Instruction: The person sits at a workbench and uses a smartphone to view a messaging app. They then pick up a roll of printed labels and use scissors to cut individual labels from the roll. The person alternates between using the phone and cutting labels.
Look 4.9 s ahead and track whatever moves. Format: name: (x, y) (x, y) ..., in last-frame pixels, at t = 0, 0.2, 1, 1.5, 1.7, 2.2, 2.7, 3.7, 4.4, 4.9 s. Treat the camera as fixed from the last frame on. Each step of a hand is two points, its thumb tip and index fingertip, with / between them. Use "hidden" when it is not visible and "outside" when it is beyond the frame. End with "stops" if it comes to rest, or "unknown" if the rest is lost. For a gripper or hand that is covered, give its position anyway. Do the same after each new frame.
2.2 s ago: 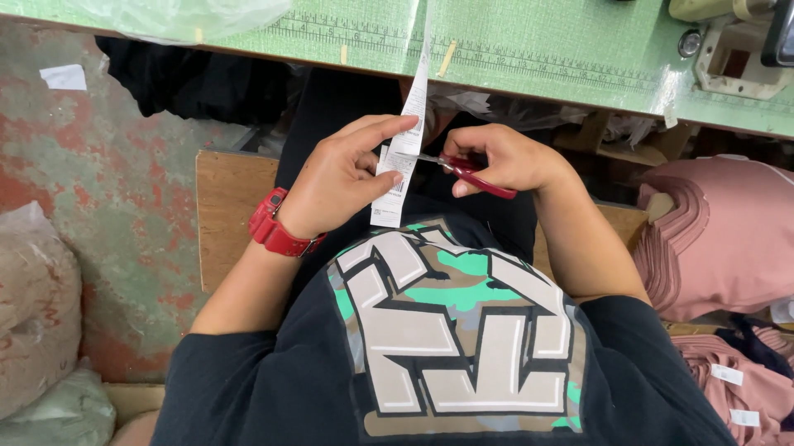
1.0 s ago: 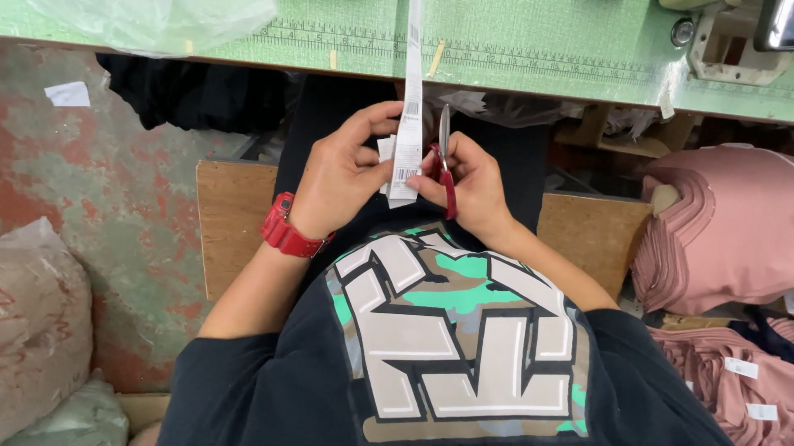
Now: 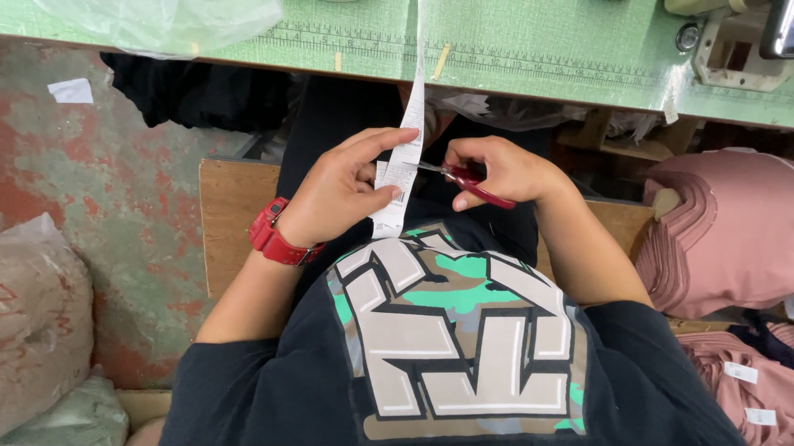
red-handled scissors: (457, 177) (453, 176) (460, 124) (447, 175) (440, 177) (467, 185) (452, 179) stops
stack of cut white labels: (390, 207) (388, 206) (396, 198) (397, 164) (402, 174) (382, 205) (384, 205) (383, 164) (394, 202) (385, 206)
left hand: (390, 192)/(412, 135) (388, 191)/(410, 135) (395, 187)/(416, 129) (405, 168)/(415, 119) (403, 163)/(414, 123) (385, 182)/(402, 131) (384, 188)/(405, 135) (384, 165)/(399, 112) (394, 181)/(406, 135) (385, 187)/(400, 130)
right hand: (450, 207)/(454, 178) (447, 207)/(448, 177) (419, 151)/(437, 128) (414, 188)/(430, 170) (413, 189)/(427, 171) (456, 209)/(459, 183) (444, 205)/(447, 177) (411, 190)/(430, 167) (435, 194)/(444, 171) (446, 205)/(446, 176)

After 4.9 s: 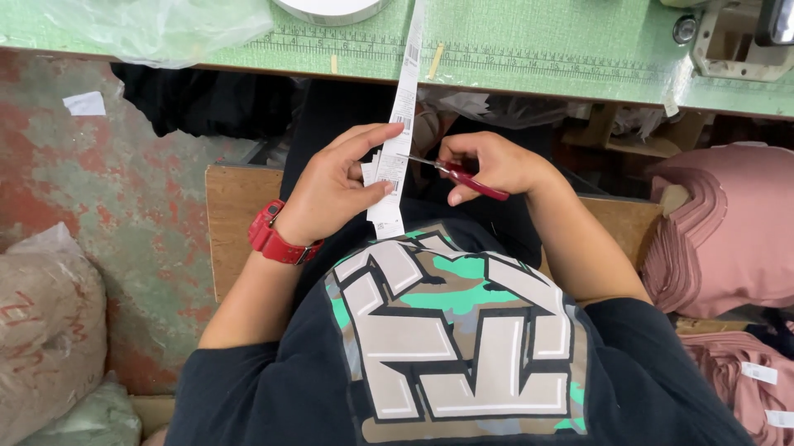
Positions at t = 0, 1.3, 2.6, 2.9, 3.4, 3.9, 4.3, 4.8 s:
red-handled scissors: (453, 172) (449, 134) (447, 171) (447, 169) (564, 106) (564, 22) (539, 21) (560, 41)
black smartphone: (775, 21) (775, 21) (775, 21) (775, 21) (775, 21) (775, 21) (775, 21) outside
white roll of printed label tape: (407, 87) outside outside outside outside stops
stack of cut white labels: (383, 206) (385, 185) (383, 201) (384, 197) (436, 159) hidden hidden hidden
left hand: (384, 187)/(397, 130) (389, 180)/(398, 115) (387, 182)/(403, 130) (384, 183)/(403, 131) (421, 140)/(459, 109) (504, 122)/(541, 119) (480, 121)/(498, 118) (457, 135)/(480, 102)
right hand: (447, 204)/(446, 176) (412, 160)/(428, 140) (441, 202)/(442, 173) (440, 197)/(444, 170) (532, 134)/(559, 110) (560, 65)/(584, 25) (540, 57)/(567, 19) outside

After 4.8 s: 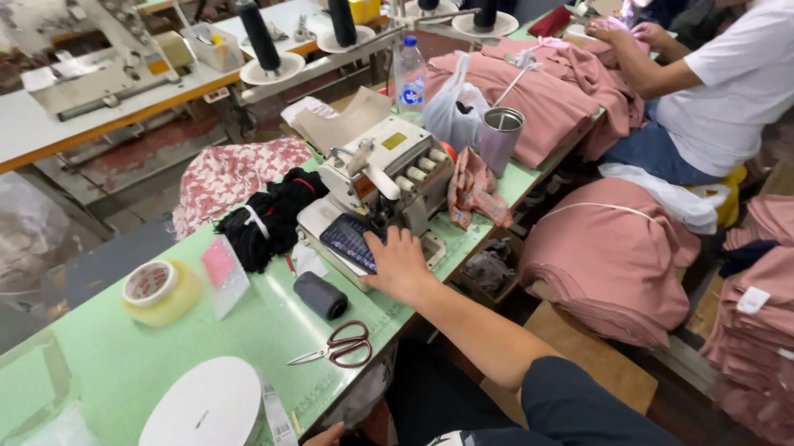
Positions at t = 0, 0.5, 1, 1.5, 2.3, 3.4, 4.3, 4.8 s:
red-handled scissors: (335, 349) (335, 349) (335, 349) (369, 319) outside hidden hidden hidden
black smartphone: (356, 242) (366, 297) (424, 281) (449, 256) (385, 228) (306, 420) (324, 421) (324, 431)
left hand: (346, 434)/(346, 402) (318, 424)/(304, 390) (271, 397)/(255, 378) (343, 316)/(341, 315) outside outside/(266, 410) (278, 437)/(282, 407) (260, 430)/(278, 423)
right hand: (359, 282)/(370, 231) (385, 334)/(382, 280) (458, 337)/(417, 275) (419, 286)/(376, 261) (381, 200)/(363, 227) outside/(329, 385) outside/(330, 401) outside/(332, 411)

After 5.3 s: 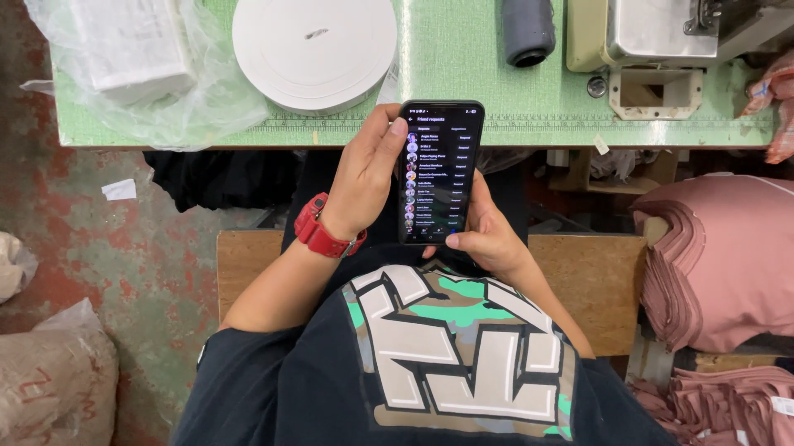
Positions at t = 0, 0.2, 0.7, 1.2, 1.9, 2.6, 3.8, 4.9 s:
red-handled scissors: hidden hidden hidden hidden hidden hidden outside (350, 30)
black smartphone: (439, 172) (438, 173) (442, 172) (439, 175) (453, 167) (446, 168) (512, 166) (497, 163)
left hand: (392, 120)/(420, 113) (403, 122)/(417, 128) (400, 128)/(422, 115) (393, 125)/(416, 111) (425, 220)/(421, 133) (425, 151)/(418, 102) outside (336, 61)/(322, 23)
right hand: (446, 244)/(452, 160) (443, 244)/(451, 161) (449, 238)/(454, 162) (443, 250)/(455, 164) (453, 249)/(469, 158) (459, 212)/(457, 161) (509, 219)/(528, 152) (476, 227)/(515, 159)

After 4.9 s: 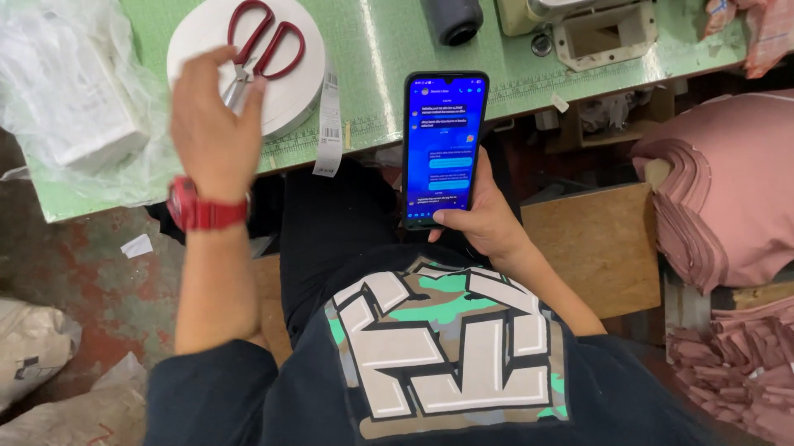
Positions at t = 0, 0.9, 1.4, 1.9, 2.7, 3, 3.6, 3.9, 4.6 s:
left hand: (260, 90)/(233, 58) (405, 217)/(382, 127) (407, 214)/(384, 129) (407, 231)/(385, 130) (407, 230)/(388, 131) (407, 229)/(387, 129) (412, 228)/(391, 131) (406, 211)/(386, 131) (421, 202)/(386, 124)
right hand: (437, 218)/(460, 142) (438, 216)/(444, 144) (435, 205)/(446, 150) (447, 228)/(449, 150) (447, 221)/(449, 153) (443, 233)/(451, 154) (440, 218)/(452, 152) (445, 209)/(453, 150) (437, 216)/(457, 150)

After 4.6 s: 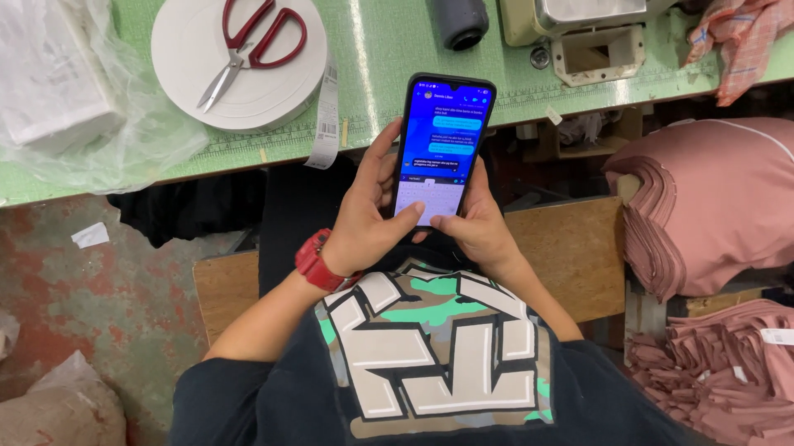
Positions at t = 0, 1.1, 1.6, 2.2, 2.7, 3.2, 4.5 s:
black smartphone: (440, 151) (441, 150) (440, 136) (436, 133) (433, 137) stops
left hand: (422, 204)/(392, 121) (410, 215)/(393, 126) (409, 204)/(389, 108) (405, 182)/(384, 100) (401, 202)/(381, 108) (399, 194)/(381, 108) (393, 218)/(380, 108)
right hand: (432, 219)/(456, 153) (432, 215)/(454, 151) (429, 197)/(453, 136) (440, 184)/(450, 130) (431, 212)/(452, 133) (431, 215)/(449, 137) (434, 217)/(446, 129)

